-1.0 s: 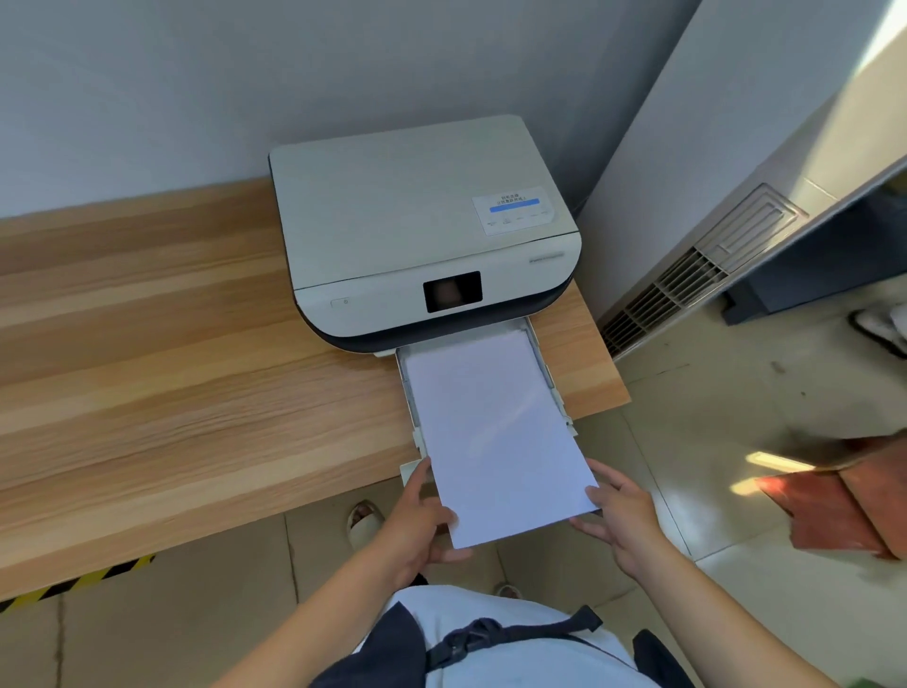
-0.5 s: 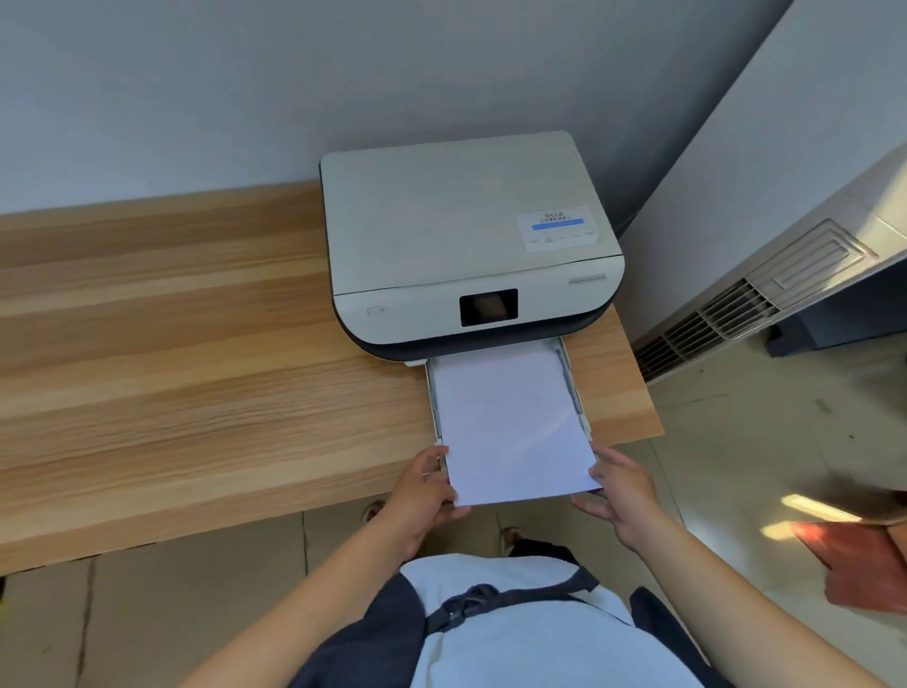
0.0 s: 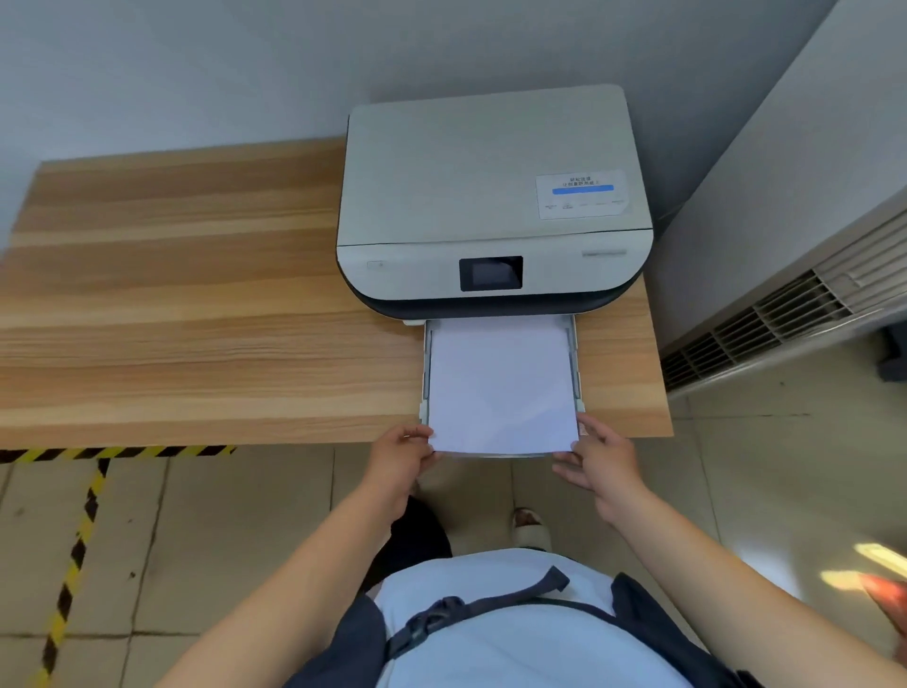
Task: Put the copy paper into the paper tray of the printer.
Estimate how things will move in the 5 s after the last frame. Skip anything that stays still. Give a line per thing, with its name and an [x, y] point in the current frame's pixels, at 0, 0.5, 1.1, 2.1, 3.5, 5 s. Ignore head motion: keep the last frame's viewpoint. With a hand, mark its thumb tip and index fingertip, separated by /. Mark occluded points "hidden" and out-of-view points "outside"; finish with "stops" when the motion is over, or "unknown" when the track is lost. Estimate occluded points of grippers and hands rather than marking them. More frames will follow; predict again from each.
white copy paper: [502, 383] [501, 372] [501, 372] [501, 372] [501, 372] [500, 347]
light grey printer paper tray: [502, 396] [502, 396] [502, 396] [502, 396] [502, 396] [501, 363]
left hand: [428, 452]/[433, 438] [421, 449]/[430, 423] [456, 482]/[470, 431] [412, 411]/[409, 394] [412, 346]/[418, 347] [390, 379]/[414, 397]
right hand: [577, 449]/[575, 416] [578, 452]/[580, 418] [545, 476]/[551, 427] [597, 414]/[592, 389] [596, 348]/[587, 348] [593, 376]/[569, 389]

